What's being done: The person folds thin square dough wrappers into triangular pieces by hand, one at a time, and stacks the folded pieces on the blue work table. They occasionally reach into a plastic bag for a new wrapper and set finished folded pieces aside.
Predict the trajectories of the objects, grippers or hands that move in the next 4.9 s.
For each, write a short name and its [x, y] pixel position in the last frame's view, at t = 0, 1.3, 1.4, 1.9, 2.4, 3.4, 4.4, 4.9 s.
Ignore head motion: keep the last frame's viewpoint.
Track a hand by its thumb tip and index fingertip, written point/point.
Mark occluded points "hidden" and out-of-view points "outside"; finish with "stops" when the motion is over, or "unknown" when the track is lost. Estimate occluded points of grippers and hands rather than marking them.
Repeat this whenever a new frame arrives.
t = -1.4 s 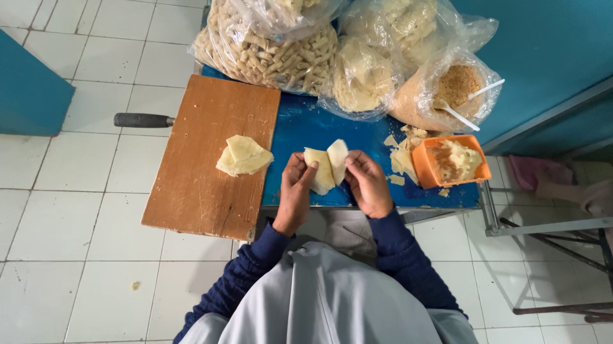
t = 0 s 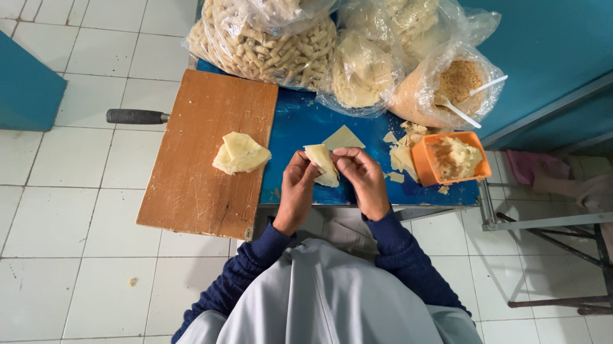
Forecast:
small stack of dough wrappers: [323, 164] [323, 172] [322, 176] [310, 170] [314, 166] [321, 170] [307, 164] [316, 163]
thin dough wrapper: hidden [333, 161] [334, 165] [353, 119] [338, 145] [343, 144] hidden hidden
thin dough wrapper: hidden hidden hidden hidden hidden [329, 159] [334, 146] [339, 147]
left hand: [316, 159]/[320, 159] [324, 169]/[323, 165] [324, 163]/[323, 164] [304, 161]/[302, 166] [305, 160]/[302, 167] [322, 164]/[319, 164] [301, 162]/[298, 164] [309, 157]/[307, 161]
right hand: [341, 161]/[337, 156] [342, 162]/[339, 160] [340, 163]/[337, 162] [351, 123]/[352, 120] [346, 157]/[344, 150] [339, 165]/[337, 165] [347, 146]/[347, 143] [343, 160]/[338, 150]

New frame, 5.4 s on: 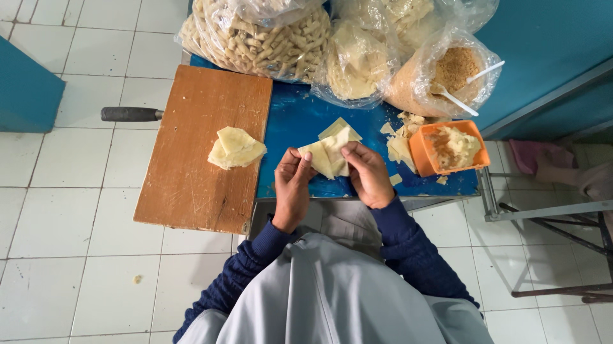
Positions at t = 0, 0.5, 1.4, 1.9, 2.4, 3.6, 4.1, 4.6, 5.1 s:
small stack of dough wrappers: [324, 157] [328, 161] [333, 175] [321, 183] [323, 190] hidden [362, 179] [303, 164] [311, 157]
thin dough wrapper: hidden hidden [350, 171] [349, 167] [349, 171] [392, 99] [360, 110] [338, 149] [339, 146]
left hand: [309, 151]/[308, 160] [337, 167]/[323, 158] [346, 169]/[340, 157] [329, 162]/[327, 162] [335, 166]/[331, 151] [374, 181]/[387, 174] [366, 168]/[368, 152] [308, 167]/[296, 152] [304, 158]/[301, 143]
right hand: [344, 147]/[340, 148] [352, 158]/[348, 156] [354, 163]/[351, 163] [356, 159]/[352, 162] [354, 166]/[350, 167] [403, 82]/[400, 85] [368, 108]/[366, 107] [345, 158]/[343, 155] [342, 160]/[341, 151]

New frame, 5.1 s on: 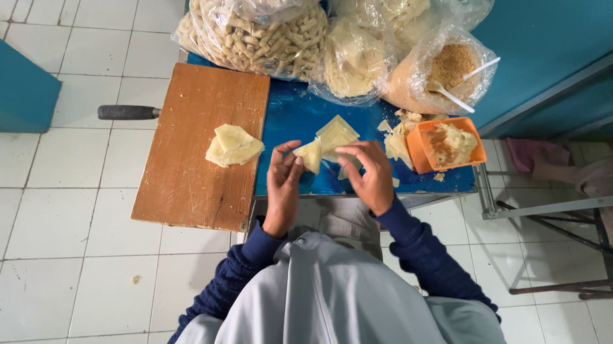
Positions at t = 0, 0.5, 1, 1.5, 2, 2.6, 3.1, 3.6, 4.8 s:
small stack of dough wrappers: [309, 155] [321, 156] [325, 164] [320, 170] [326, 173] [316, 173] [312, 177] [313, 175] [343, 166]
thin dough wrapper: hidden hidden hidden hidden hidden [337, 165] [353, 131] [339, 152] [335, 151]
left hand: [302, 156]/[299, 141] [322, 162]/[317, 149] [322, 166]/[313, 145] [317, 161]/[314, 145] [322, 168]/[315, 152] [312, 173]/[308, 161] [306, 168]/[298, 164] [308, 171]/[300, 164] [337, 186]/[339, 169]
right hand: [340, 158]/[339, 149] [330, 163]/[332, 157] [342, 152]/[336, 159] [333, 166]/[334, 167] [337, 161]/[338, 165] [356, 154]/[352, 156] [360, 131]/[359, 128] [343, 171]/[334, 161] [405, 140]/[398, 136]

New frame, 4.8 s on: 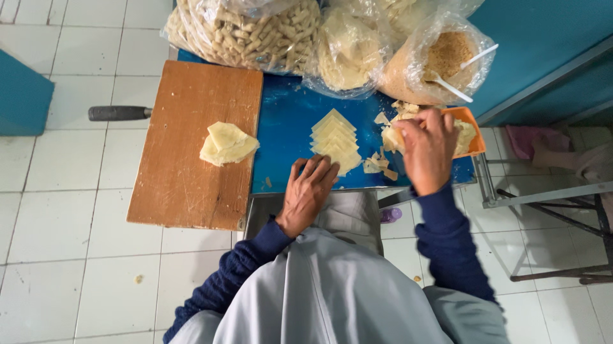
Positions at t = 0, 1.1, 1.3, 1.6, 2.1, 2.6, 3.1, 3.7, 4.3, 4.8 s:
left hand: [336, 181]/[337, 163] [323, 179]/[328, 162] [324, 186]/[338, 160] [335, 187]/[342, 161] [344, 192]/[344, 164] stops
right hand: [404, 132]/[396, 128] [342, 163]/[344, 157] [348, 169]/[343, 149] [352, 168]/[350, 145] [365, 172]/[357, 163] [409, 133]/[402, 122] [413, 164]/[422, 138] [411, 169]/[424, 158] [412, 170]/[431, 165] [407, 169]/[423, 159]

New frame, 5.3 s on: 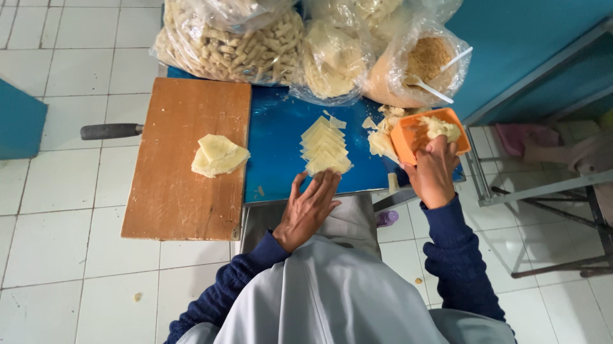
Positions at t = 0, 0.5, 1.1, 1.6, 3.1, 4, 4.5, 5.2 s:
left hand: [338, 201]/[337, 173] [341, 201]/[337, 173] [332, 199]/[329, 175] [334, 200]/[331, 179] [327, 167]/[319, 145] [327, 165]/[320, 144] [326, 166]/[319, 145] [323, 188]/[321, 167]
right hand: [402, 167]/[417, 157] [400, 168]/[423, 148] [358, 172]/[327, 151] [361, 162]/[334, 144] [356, 131]/[325, 112] [338, 125]/[303, 104] [323, 128]/[307, 93] [357, 170]/[321, 152]

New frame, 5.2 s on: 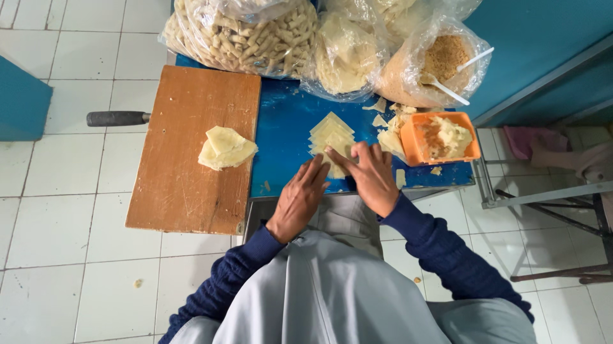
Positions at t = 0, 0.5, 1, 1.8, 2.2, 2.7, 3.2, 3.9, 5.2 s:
white plastic spoon: [445, 89] [445, 89] [439, 86] [400, 116] [350, 160] [350, 166] [462, 63] [444, 80] [444, 80]
left hand: [327, 185]/[327, 163] [328, 180]/[326, 165] [331, 173]/[321, 162] [320, 173]/[312, 166] [319, 171]/[313, 164] [321, 168]/[318, 168] [321, 164]/[321, 160] [334, 178]/[329, 158] [336, 183]/[331, 164]
right hand: [362, 168]/[328, 148] [411, 131]/[404, 117] [451, 92]/[451, 87] [425, 129]/[418, 120] [368, 164]/[365, 160] [374, 170]/[367, 166] [481, 72]/[479, 61] [352, 170]/[355, 163] [343, 178]/[341, 169]

